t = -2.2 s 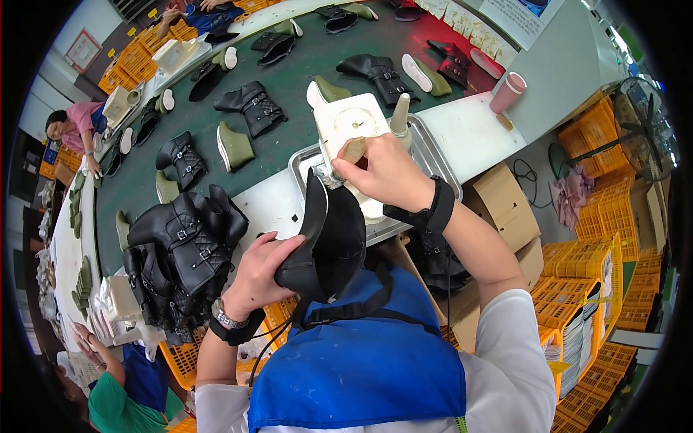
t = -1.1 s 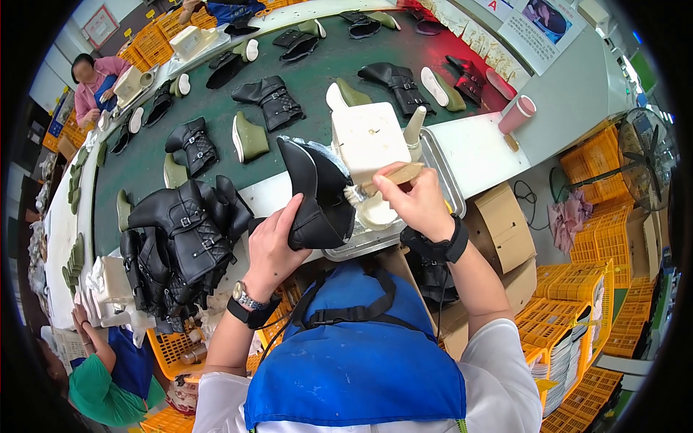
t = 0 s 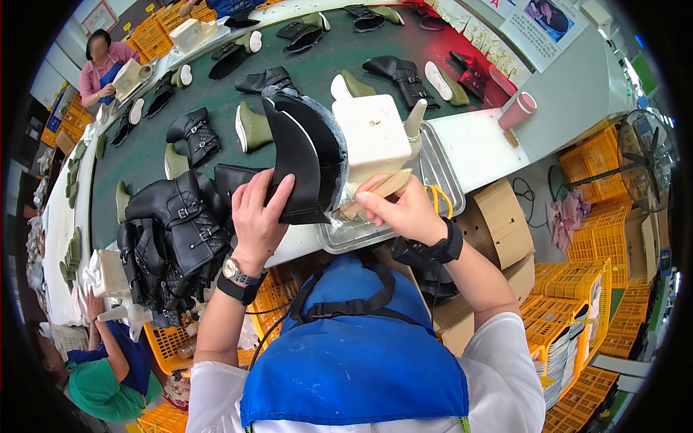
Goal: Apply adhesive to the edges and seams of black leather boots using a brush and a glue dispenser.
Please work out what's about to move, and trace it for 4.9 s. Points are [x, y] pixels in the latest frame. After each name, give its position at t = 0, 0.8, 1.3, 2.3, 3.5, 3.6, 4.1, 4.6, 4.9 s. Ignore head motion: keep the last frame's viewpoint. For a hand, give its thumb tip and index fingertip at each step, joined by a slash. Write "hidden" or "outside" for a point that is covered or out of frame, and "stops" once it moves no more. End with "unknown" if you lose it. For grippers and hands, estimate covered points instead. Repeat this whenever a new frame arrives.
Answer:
wooden-handled glue brush: [374, 195] [366, 198] [367, 222] [306, 213] [326, 187] [344, 186] [381, 216] [414, 198] [354, 247]
black leather buckled boot: [298, 162] [288, 177] [278, 199] hidden [290, 273] [291, 277] [277, 280] [260, 181] [265, 181]
left hand: [281, 203]/[291, 175] [284, 220]/[265, 170] [273, 240]/[244, 171] unknown
right hand: [360, 197]/[359, 199] [362, 197]/[361, 194] [366, 229]/[365, 224] [300, 225]/[284, 214] [313, 188]/[311, 194] [332, 188]/[331, 193] [376, 215]/[367, 216] [424, 190]/[409, 188] [349, 253]/[343, 247]

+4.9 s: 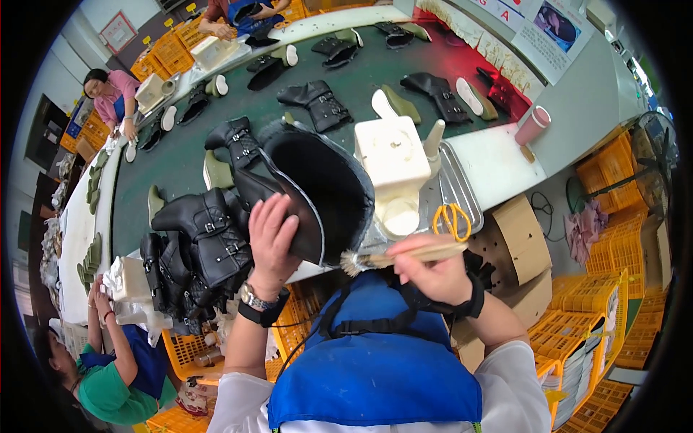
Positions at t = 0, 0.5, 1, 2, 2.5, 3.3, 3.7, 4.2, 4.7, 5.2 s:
wooden-handled glue brush: [401, 257] [449, 186] [357, 144] [440, 164] [404, 183] [387, 222] [382, 213] [423, 127] [446, 137] [389, 134]
black leather buckled boot: [309, 195] [314, 205] [329, 231] [253, 218] [98, 224] [162, 169] [195, 176] stops
left hand: [297, 232]/[295, 218] [306, 249]/[300, 218] [310, 274]/[316, 248] [276, 264]/[231, 234] [139, 263]/[93, 250] [169, 184]/[159, 158] [156, 196]/[149, 172] [348, 270]/[351, 260] [412, 234]/[425, 221] [341, 204]/[364, 217]
right hand: [395, 262]/[389, 257] [452, 180]/[440, 178] [348, 143]/[351, 143] [457, 153]/[442, 156] [412, 177]/[399, 175] [387, 213]/[384, 218] [385, 205]/[380, 208] [447, 124]/[426, 118] [456, 137]/[440, 123] [388, 132]/[375, 123]

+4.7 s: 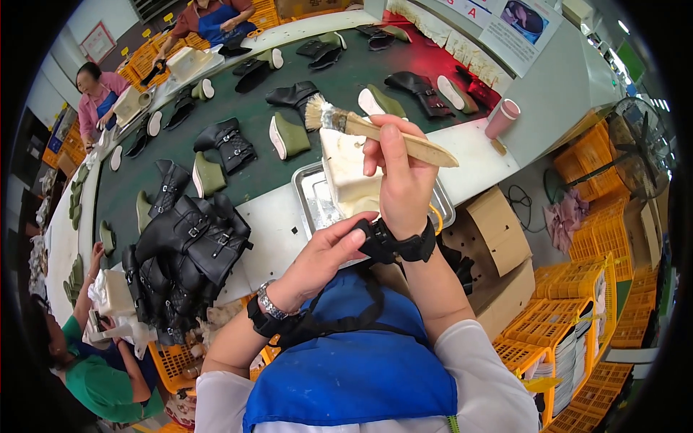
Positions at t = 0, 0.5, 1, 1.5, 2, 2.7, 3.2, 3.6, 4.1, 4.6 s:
wooden-handled glue brush: [379, 132] [326, 135] [298, 140] [265, 148] [240, 136] [294, 150] [301, 176] hidden hidden hidden
black leather buckled boot: [197, 238] [197, 238] [197, 238] [197, 238] [197, 238] [197, 238] [203, 231] [221, 242] [261, 246] [283, 224]
left hand: [360, 230]/[377, 218] [294, 206]/[319, 217] [297, 217]/[311, 232] [340, 241]/[316, 196] [302, 220]/[319, 195] [250, 237]/[251, 226] [225, 255]/[229, 261] [232, 308]/[235, 298] [231, 295]/[232, 284] [304, 277]/[262, 223]
right hand: [388, 131]/[373, 120] [323, 133]/[313, 125] [289, 140]/[285, 134] [256, 152]/[258, 142] [232, 139]/[234, 129] [285, 153]/[286, 146] [290, 177]/[287, 174] [271, 201]/[256, 170] [290, 233]/[284, 221] [311, 239]/[317, 230]

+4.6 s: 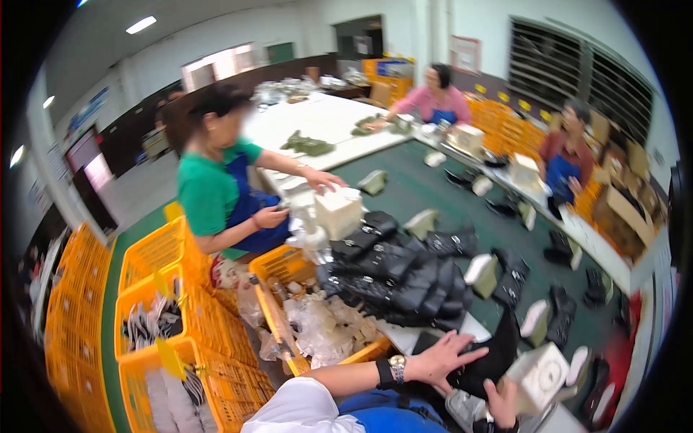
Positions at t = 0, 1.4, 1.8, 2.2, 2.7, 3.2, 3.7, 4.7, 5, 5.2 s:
wooden-handled glue brush: hidden [517, 421] [509, 420] [531, 422] [537, 406] [531, 411] [543, 398] [534, 404] [529, 398] [533, 388]
black leather buckled boot: [482, 357] [468, 359] [469, 364] [469, 381] [476, 383] [474, 379] [483, 398] [489, 387] [493, 381] [492, 378]
left hand: [448, 391]/[486, 347] [440, 371]/[461, 349] [443, 369]/[461, 356] [437, 380]/[463, 371] [443, 387]/[475, 373] [434, 387]/[481, 367] [447, 398]/[488, 381] [457, 395]/[492, 373] [459, 392]/[494, 367] [458, 388]/[494, 364]
right hand: [485, 383]/[488, 382] [515, 416]/[514, 417] [506, 417]/[504, 420] [531, 418]/[527, 417] [534, 402]/[537, 398] [527, 406]/[529, 402] [532, 398]/[531, 396] [535, 398]/[531, 396] [529, 392]/[525, 392] [531, 383]/[528, 384]

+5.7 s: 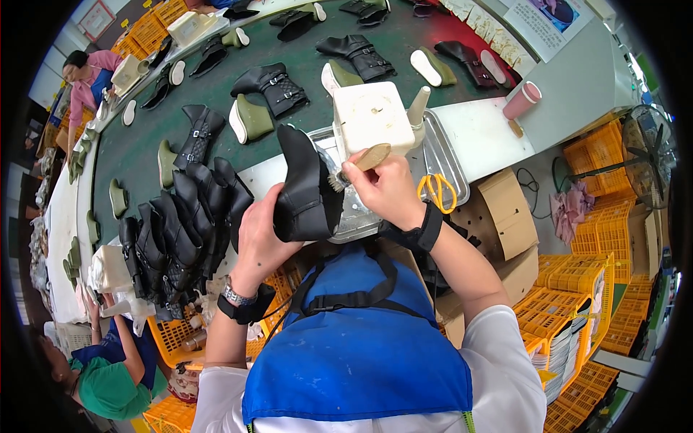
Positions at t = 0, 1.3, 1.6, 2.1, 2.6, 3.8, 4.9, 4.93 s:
wooden-handled glue brush: [357, 166] [365, 186] [357, 204] [399, 144] [288, 196] [305, 187] [314, 225] [316, 222]
black leather buckled boot: [305, 193] [278, 184] [265, 186] [272, 236] [284, 255] [283, 251] [240, 164] [242, 162]
left hand: [301, 237]/[285, 185] [283, 221]/[257, 180] [272, 223]/[240, 179] [236, 263]/[272, 229] [257, 271]/[300, 234] [258, 275]/[299, 236] [252, 196]/[214, 175] [253, 197]/[215, 176]
right hand: [349, 165]/[356, 171] [357, 183]/[357, 183] [353, 211]/[356, 209] [399, 137]/[388, 142] [280, 210]/[265, 200] [294, 199]/[284, 191] [304, 228]/[301, 220] [305, 228]/[302, 219]

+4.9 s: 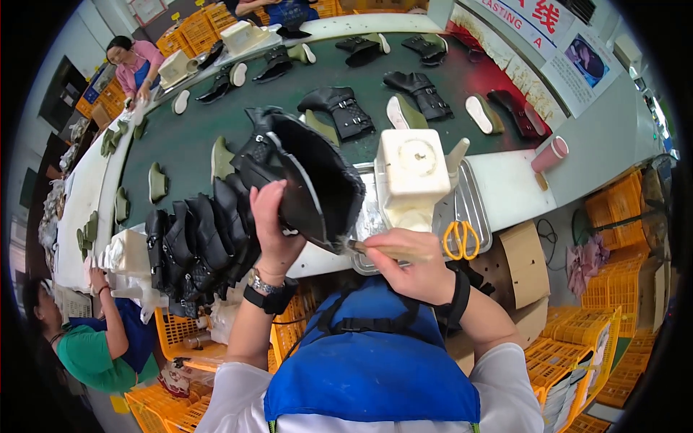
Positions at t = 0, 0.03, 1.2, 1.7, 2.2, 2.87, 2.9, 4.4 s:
wooden-handled glue brush: [381, 251] [383, 249] [379, 151] [363, 233] hidden hidden hidden [372, 243]
black leather buckled boot: [306, 182] [308, 181] [341, 240] [284, 197] [263, 180] [200, 152] [201, 152] [183, 172]
left hand: [310, 214]/[282, 188] [310, 216]/[283, 189] [330, 279]/[316, 239] [303, 224]/[254, 214] [285, 221]/[235, 202] [199, 231]/[195, 218] [184, 229]/[180, 216] [176, 272]/[157, 248]
right hand: [370, 253]/[370, 245] [371, 252]/[371, 244] [371, 151]/[366, 153] [356, 246]/[341, 227] [333, 236]/[324, 227] [305, 209]/[293, 188] [306, 211]/[293, 189] [355, 234]/[350, 227]

